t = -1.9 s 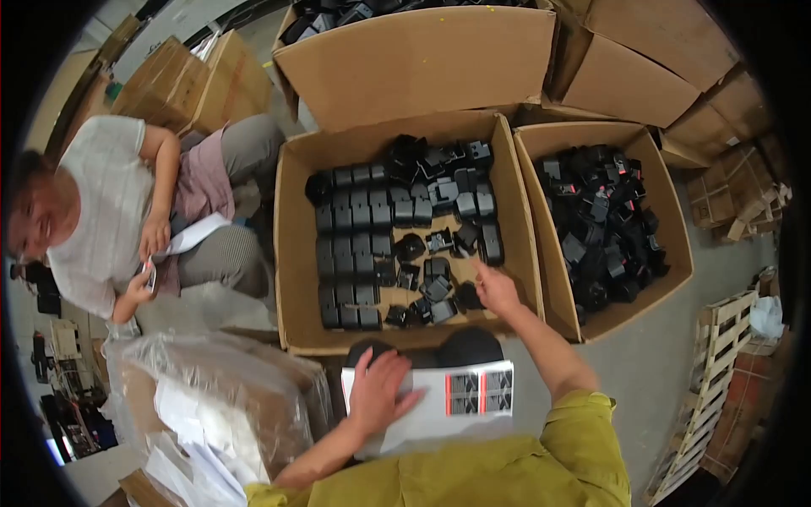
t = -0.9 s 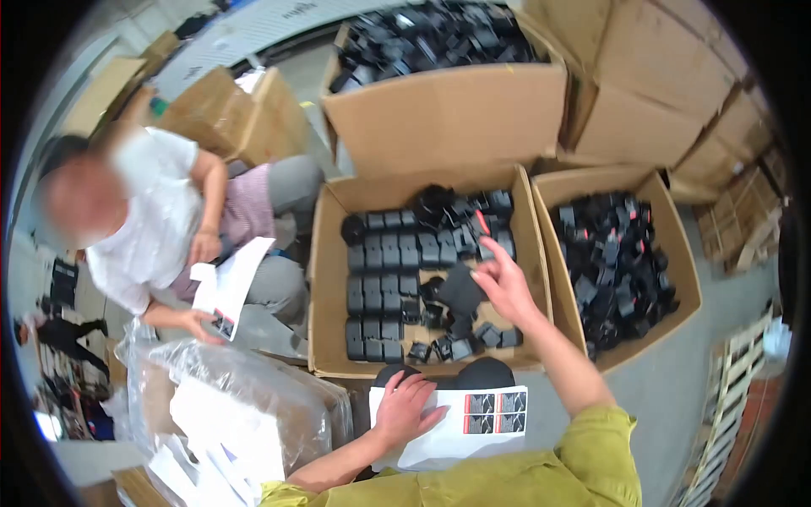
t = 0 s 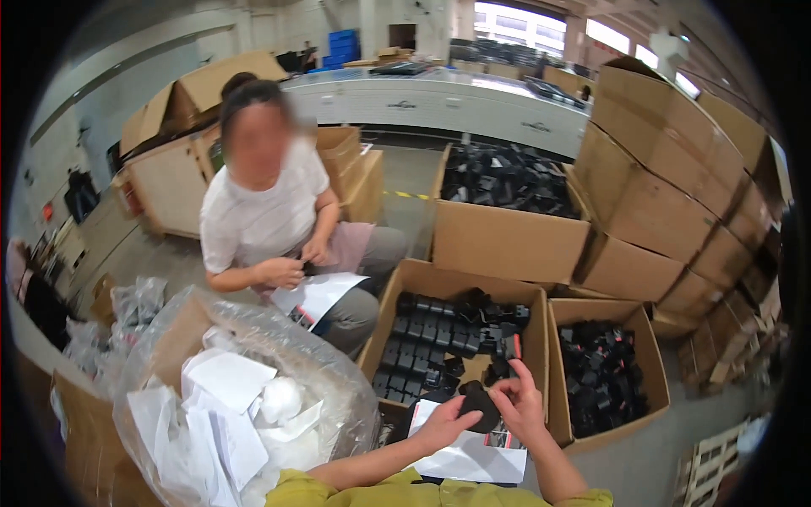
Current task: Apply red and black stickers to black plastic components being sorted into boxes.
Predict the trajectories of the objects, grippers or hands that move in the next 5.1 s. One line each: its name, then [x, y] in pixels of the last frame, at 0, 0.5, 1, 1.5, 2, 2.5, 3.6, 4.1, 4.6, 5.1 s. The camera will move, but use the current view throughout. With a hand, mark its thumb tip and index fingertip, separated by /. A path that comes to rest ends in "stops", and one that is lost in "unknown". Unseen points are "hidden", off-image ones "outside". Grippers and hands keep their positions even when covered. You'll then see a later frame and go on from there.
black plastic component: [479, 406] [455, 386] [450, 388] [451, 386] [452, 387] [452, 387] [541, 382] hidden hidden hidden
red and black sticker: [512, 347] [461, 402] [465, 391] [462, 381] [461, 382] [460, 382] [551, 381] hidden hidden hidden
white sticker backing sheet: [469, 454] [469, 454] [469, 454] [469, 454] [469, 454] [469, 454] [469, 454] [457, 444] [452, 445] [451, 448]
left hand: [479, 414]/[483, 404] [449, 390]/[451, 387] [446, 386]/[455, 384] [443, 385]/[453, 384] unknown
right hand: [497, 394]/[513, 364] [470, 414]/[474, 410] [475, 399]/[476, 401] [471, 389]/[472, 392] [470, 390]/[471, 392] [469, 390]/[470, 393] [553, 381]/[548, 384] [470, 428]/[476, 411] [464, 424]/[467, 418] [466, 420]/[469, 413]

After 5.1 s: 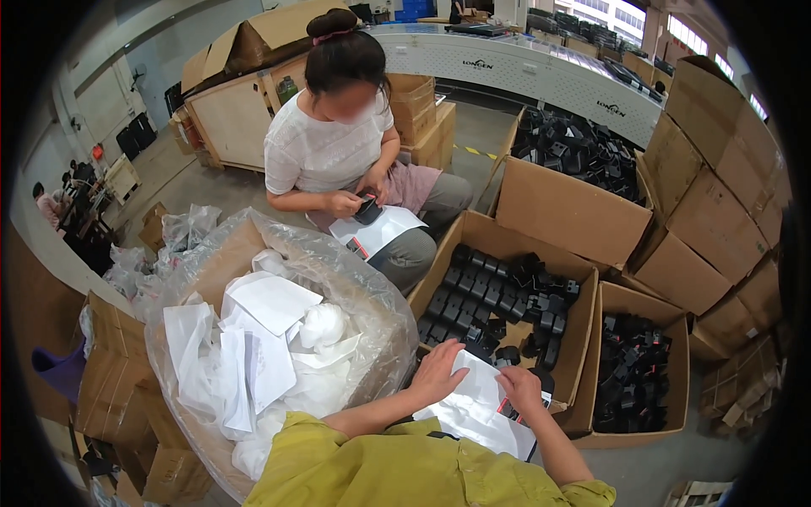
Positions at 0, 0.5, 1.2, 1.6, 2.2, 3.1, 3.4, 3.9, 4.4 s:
white sticker backing sheet: [479, 403] [507, 366] [503, 344] [477, 317] [494, 310] [485, 415] [466, 399] stops
red and black sticker: hidden [551, 387] [535, 373] [521, 343] [539, 353] [502, 414] [530, 381] [515, 362] [548, 336]
left hand: [465, 371]/[460, 345] [475, 364]/[452, 325] [494, 353]/[504, 345] [486, 338]/[485, 329] [498, 345]/[497, 332] [469, 432]/[456, 425] [481, 404]/[486, 392] [507, 367]/[507, 355] [494, 366]/[494, 337]
right hand: [499, 379]/[503, 373] [545, 357]/[541, 361] [534, 334]/[524, 338] [508, 366]/[516, 356] [550, 350]/[547, 348] [505, 400]/[506, 399] [543, 372]/[542, 375] [541, 362]/[539, 360] [553, 346]/[555, 344]

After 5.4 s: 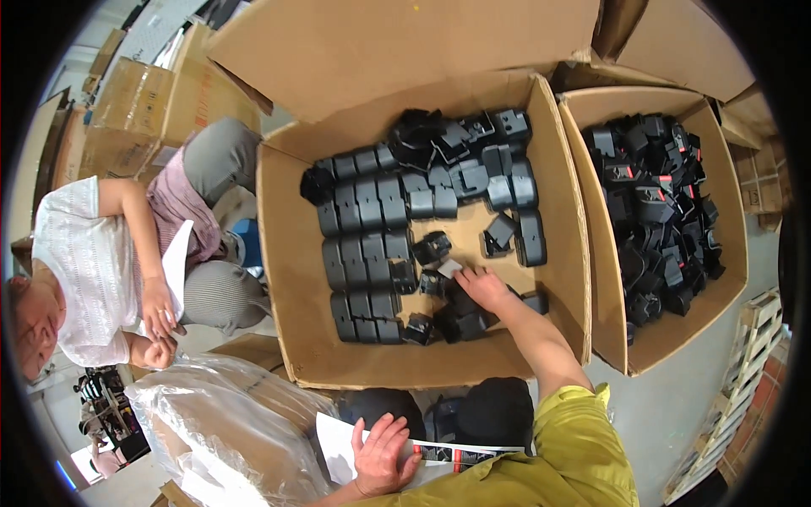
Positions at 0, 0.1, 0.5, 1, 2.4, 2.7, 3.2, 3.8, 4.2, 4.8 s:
red and black sticker: [449, 267] [459, 260] [526, 215] [531, 436] [473, 219] [404, 216] [424, 228] [422, 398] outside outside
black plastic component: [459, 292] [463, 290] [483, 261] [480, 460] [407, 219] [416, 205] [425, 242] outside outside outside
left hand: [418, 452]/[405, 434] [422, 447]/[410, 428] [432, 439]/[420, 417] [434, 506]/[394, 494] [433, 454]/[419, 428] [429, 460]/[415, 432] [430, 452]/[416, 425] [372, 454]/[427, 440] [319, 506]/[326, 494] outside
right hand: [471, 284]/[459, 271] [484, 287]/[469, 265] [493, 280]/[532, 224] [487, 486]/[527, 409] [484, 272]/[482, 229] [416, 241]/[412, 218] [442, 220]/[436, 226] [500, 494]/[493, 494] outside outside/[358, 493]

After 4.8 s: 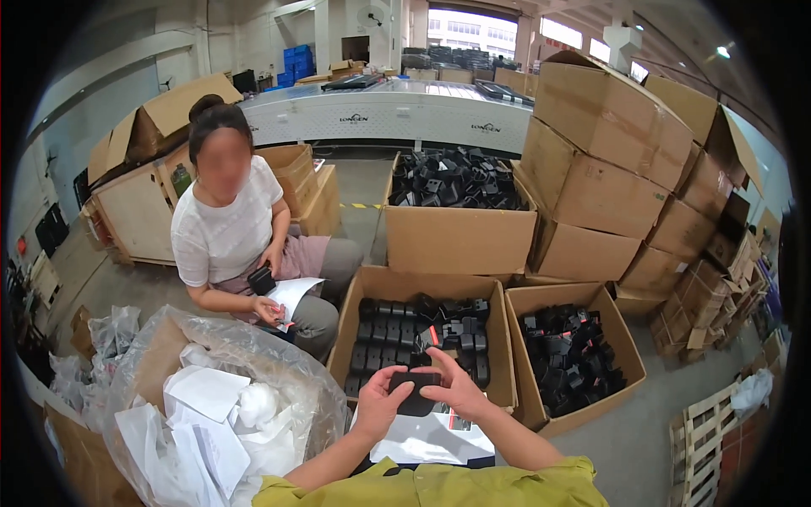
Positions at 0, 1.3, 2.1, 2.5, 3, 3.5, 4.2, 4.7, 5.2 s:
red and black sticker: [428, 338] [420, 370] [419, 371] [417, 373] [458, 388] [593, 326] [521, 341] hidden hidden
black plastic component: [414, 392] [409, 373] [410, 375] [410, 379] [456, 387] [587, 326] [525, 340] hidden hidden
left hand: [410, 385]/[405, 368] [402, 374]/[409, 371] [403, 377]/[408, 373] [403, 381]/[406, 375] [432, 392]/[431, 375] [411, 414]/[405, 390] [406, 440]/[405, 416] [414, 433]/[411, 412] [417, 414]/[413, 400]
right hand: [427, 388]/[430, 352] [430, 372]/[432, 376] [429, 374]/[431, 375] [428, 375]/[437, 369] [465, 384]/[461, 376] [600, 321]/[590, 330] [529, 338]/[532, 341] [519, 344]/[517, 348] [424, 417]/[426, 409]

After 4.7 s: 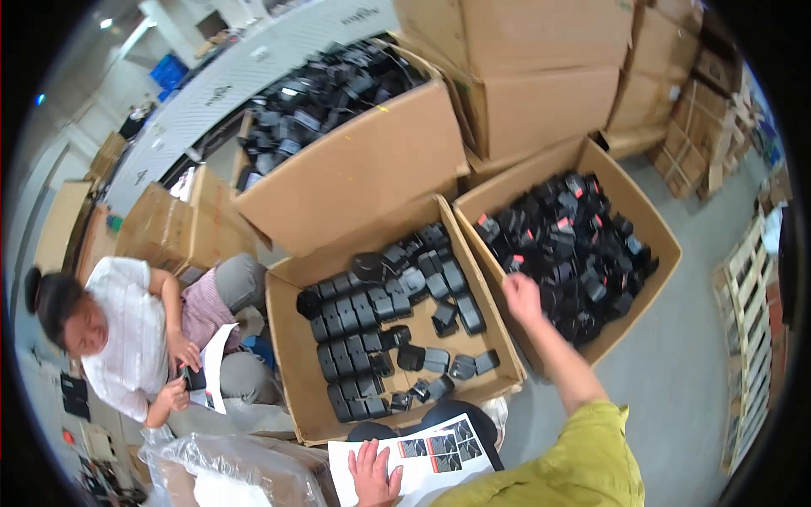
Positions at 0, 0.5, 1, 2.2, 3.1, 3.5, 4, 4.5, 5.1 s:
white sticker backing sheet: [403, 470] [403, 470] [406, 483] [372, 464] [312, 471] [315, 473] [401, 488] [441, 484] [421, 480]
red and black sticker: hidden hidden hidden [430, 472] [363, 489] [374, 489] [453, 475] [453, 464] [357, 456]
left hand: [401, 472]/[386, 452] [381, 476]/[369, 463] unknown
right hand: [503, 284]/[502, 287] [401, 457]/[405, 437] [408, 461]/[413, 445] [414, 460]/[419, 463] [365, 501]/[366, 490] [377, 483]/[378, 480] [440, 468]/[446, 467] [454, 457]/[455, 453] [387, 462]/[389, 455]

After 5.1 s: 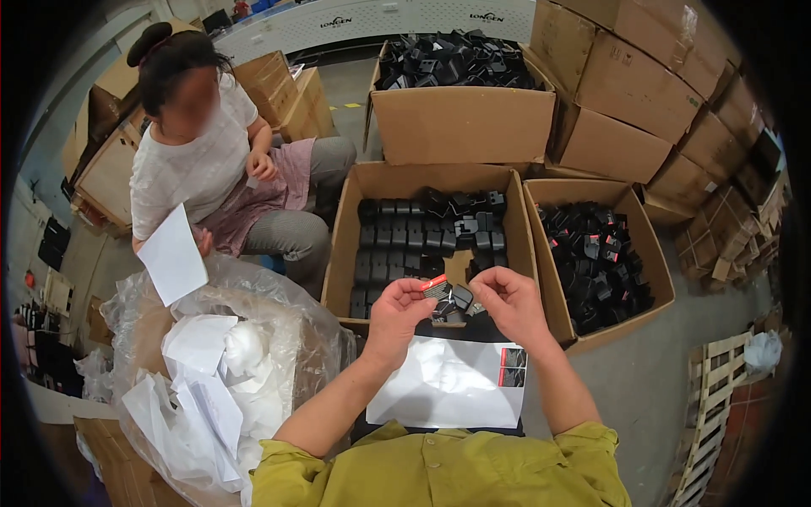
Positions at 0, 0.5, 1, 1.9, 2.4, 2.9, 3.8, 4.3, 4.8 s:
red and black sticker: [438, 289] [448, 301] [453, 315] [467, 304] [430, 311] [456, 252] [482, 266] [423, 301] [422, 301]
black plastic component: hidden hidden [438, 279] [437, 291] [472, 241] [408, 322] [428, 287] [411, 307] [413, 309]
left hand: [434, 305]/[427, 287] [443, 309]/[435, 291] [397, 275]/[386, 259] [430, 293]/[427, 292] [461, 251]/[463, 242] [402, 339]/[405, 319] [415, 293]/[419, 276] [398, 310]/[410, 296] [400, 312]/[412, 300]
right hand: [472, 291]/[471, 290] [462, 306]/[464, 306] [458, 336]/[461, 314] [466, 327]/[470, 310] [434, 350]/[439, 318] [443, 320]/[453, 273] [486, 283]/[492, 277] [436, 309]/[440, 310] [435, 307]/[440, 311]

